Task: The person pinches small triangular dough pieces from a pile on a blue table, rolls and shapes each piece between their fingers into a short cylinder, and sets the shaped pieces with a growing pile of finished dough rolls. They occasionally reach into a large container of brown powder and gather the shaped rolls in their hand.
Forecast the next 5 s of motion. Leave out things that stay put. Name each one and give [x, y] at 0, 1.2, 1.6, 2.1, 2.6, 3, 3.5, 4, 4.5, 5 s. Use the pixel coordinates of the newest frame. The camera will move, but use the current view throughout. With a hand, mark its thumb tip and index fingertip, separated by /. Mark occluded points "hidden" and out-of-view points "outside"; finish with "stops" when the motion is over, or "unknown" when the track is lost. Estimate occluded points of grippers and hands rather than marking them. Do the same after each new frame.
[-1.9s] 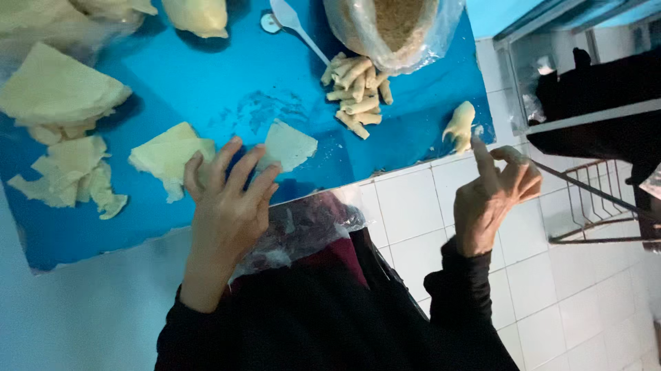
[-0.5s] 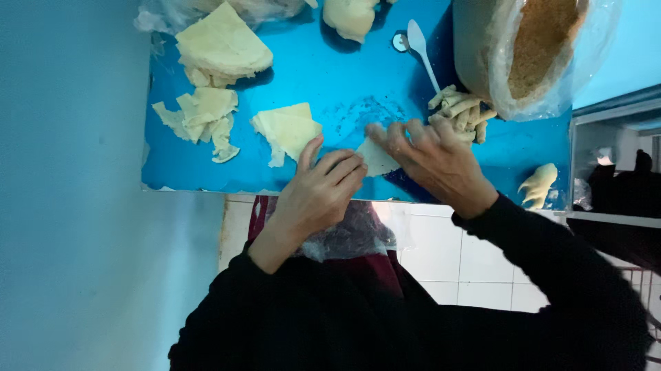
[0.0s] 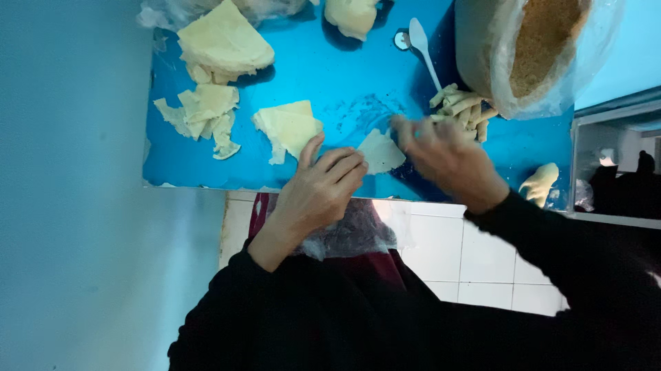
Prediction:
triangular dough wrapper: [380, 153] [379, 155] [376, 157] [377, 156] [381, 153] [379, 147] [382, 144] [380, 141] [382, 139] [382, 118]
left hand: [358, 181]/[363, 169] [354, 170]/[351, 159] [357, 168]/[347, 160] [358, 167]/[350, 163] [359, 182]/[373, 165] [364, 160]/[371, 151] [365, 151]/[367, 150] [360, 154]/[367, 144] [361, 179]/[361, 146] [330, 128]/[304, 96]
right hand: [418, 130]/[399, 111] [525, 60]/[536, 36] [394, 149]/[399, 128] [402, 166]/[407, 139] [402, 167]/[404, 134] [387, 167]/[388, 128] [390, 161]/[396, 130] [389, 153]/[396, 121] [399, 167]/[394, 142] [386, 133]/[394, 87]

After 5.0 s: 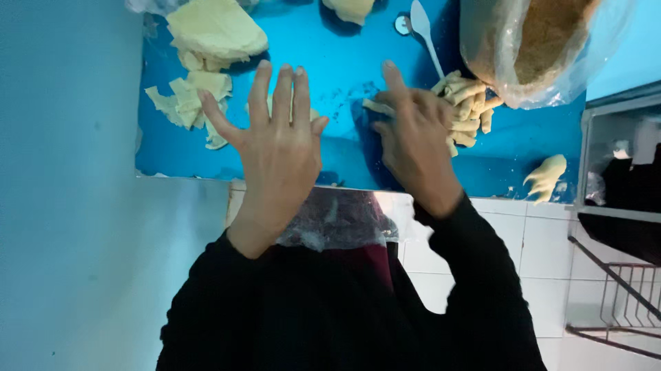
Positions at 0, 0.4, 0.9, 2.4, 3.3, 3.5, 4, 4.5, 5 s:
triangular dough wrapper: [378, 107] [411, 122] hidden hidden hidden hidden hidden hidden hidden
triangular dough wrapper: hidden [284, 122] [286, 119] [363, 132] [378, 136] [383, 138] stops
left hand: [323, 117]/[296, 84] [263, 139]/[265, 110] [273, 138]/[269, 110] [347, 170]/[353, 148] [373, 185]/[380, 151] [380, 185]/[387, 157] [355, 150]/[349, 142] stops
right hand: [383, 123]/[390, 74] [462, 119]/[466, 81] [404, 115]/[414, 67] [391, 152]/[376, 126] [423, 143]/[404, 124] [536, 68]/[535, 51] [512, 46]/outside [403, 142]/[410, 94] [416, 158]/[404, 123]

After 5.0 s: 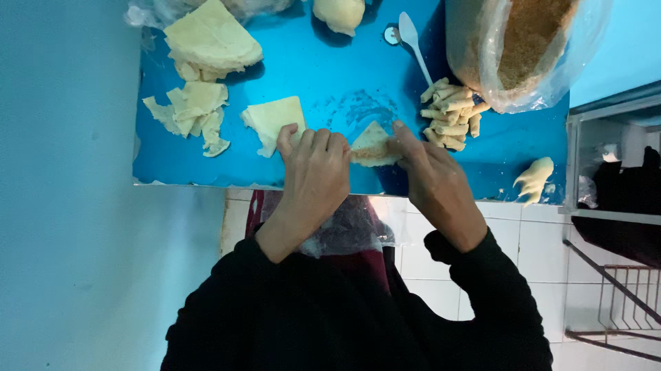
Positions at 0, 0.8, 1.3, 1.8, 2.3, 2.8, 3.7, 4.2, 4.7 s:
triangular dough wrapper: [373, 146] [373, 142] [375, 138] [375, 138] [376, 138] [369, 120] hidden hidden hidden
triangular dough wrapper: hidden hidden hidden hidden hidden hidden [281, 124] [355, 135] [370, 142]
left hand: [348, 151]/[342, 151] [354, 163]/[364, 154] [356, 147]/[367, 135] [352, 135]/[361, 140] [355, 144]/[355, 148] [374, 133]/[353, 77] [261, 125]/[246, 90] [281, 133]/[280, 102] [351, 176]/[359, 155]
right hand: [407, 161]/[394, 127] [388, 163]/[397, 113] [381, 145]/[389, 84] [387, 138]/[395, 78] [387, 148]/[386, 114] [394, 146]/[387, 95] [300, 120]/[312, 74] [394, 140]/[369, 122] [391, 135]/[355, 116]

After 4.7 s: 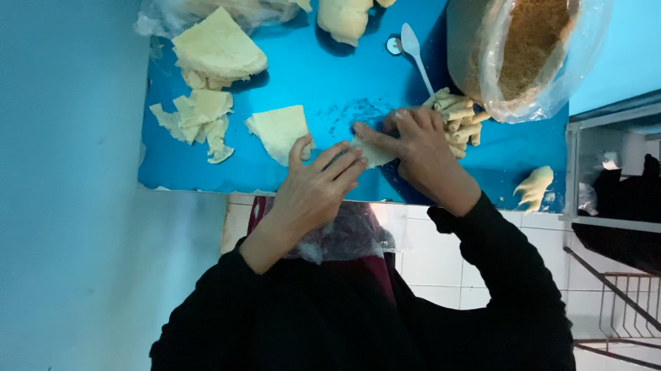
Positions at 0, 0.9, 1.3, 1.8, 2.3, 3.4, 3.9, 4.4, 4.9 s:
triangular dough wrapper: [373, 150] [376, 148] [369, 150] [360, 151] [372, 150] [365, 139] [366, 139] [368, 135] [363, 119]
left hand: [354, 183]/[361, 163] [353, 180]/[364, 162] [348, 171]/[339, 155] [348, 164]/[341, 158] [358, 163]/[352, 158] [354, 159]/[357, 158] [351, 139]/[357, 137] [345, 155]/[348, 146] [317, 122]/[300, 84]
right hand: [393, 143]/[358, 125] [508, 72]/outside [523, 49]/[552, 13] [364, 154]/[367, 129] [401, 158]/[407, 111] [379, 150]/[376, 109] [382, 140]/[378, 85] [386, 140]/[380, 107] [381, 127]/[370, 81]

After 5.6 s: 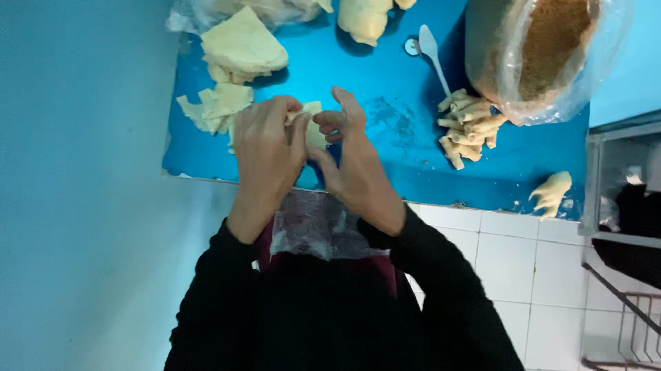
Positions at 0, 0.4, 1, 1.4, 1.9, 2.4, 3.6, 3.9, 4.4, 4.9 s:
triangular dough wrapper: [308, 117] [331, 130] [353, 133] [365, 135] [377, 151] [392, 135] [374, 153] [372, 150] [377, 154] [377, 154]
torn dough wrapper: hidden [343, 126] [362, 125] [431, 120] [366, 81] [241, 104] stops
left hand: [303, 114]/[293, 106] [305, 120]/[297, 98] [339, 138]/[341, 101] [334, 131]/[342, 111] [366, 146]/[378, 138] [378, 138]/[397, 122] [368, 188]/[368, 160] [367, 188]/[370, 160] [366, 189]/[370, 162] [359, 177]/[359, 161]
right hand: [316, 150]/[342, 95] [350, 122]/[368, 83] [362, 125]/[393, 81] [451, 104]/[474, 66] [384, 77]/[410, 28] [418, 111]/[413, 76] [394, 140]/[366, 120] [402, 152]/[371, 131] [474, 131]/[450, 105] [513, 64]/[559, 10]

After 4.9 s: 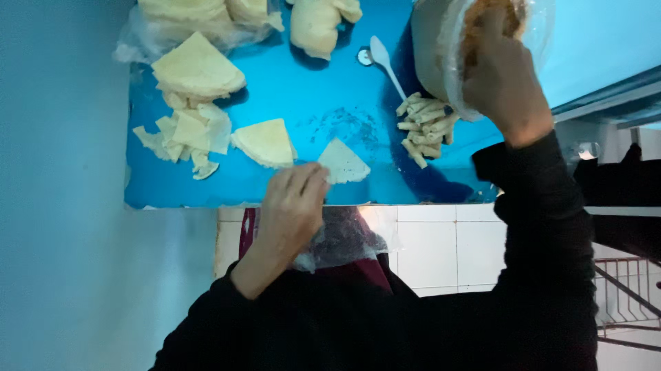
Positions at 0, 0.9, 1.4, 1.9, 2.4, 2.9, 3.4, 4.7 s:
triangular dough wrapper: [343, 164] [334, 164] [339, 163] [338, 158] [335, 151] [340, 151] [332, 146] hidden
bunch of finished dough rolls: [426, 126] [426, 126] [426, 126] [426, 126] [426, 126] [426, 126] [426, 126] [443, 118]
left hand: [328, 188]/[326, 172] [313, 173]/[305, 172] [320, 189]/[329, 170] [327, 175]/[330, 166] [323, 176]/[325, 167] [320, 161]/[324, 152] [323, 172]/[317, 144] [427, 118]/[428, 89]
right hand: [457, 66]/[488, 16] [362, 170]/[356, 134] [367, 170]/[363, 126] [347, 183]/[337, 131] [347, 168]/[340, 130] [350, 157]/[334, 113] [354, 161]/[335, 131] [447, 124]/[455, 109]

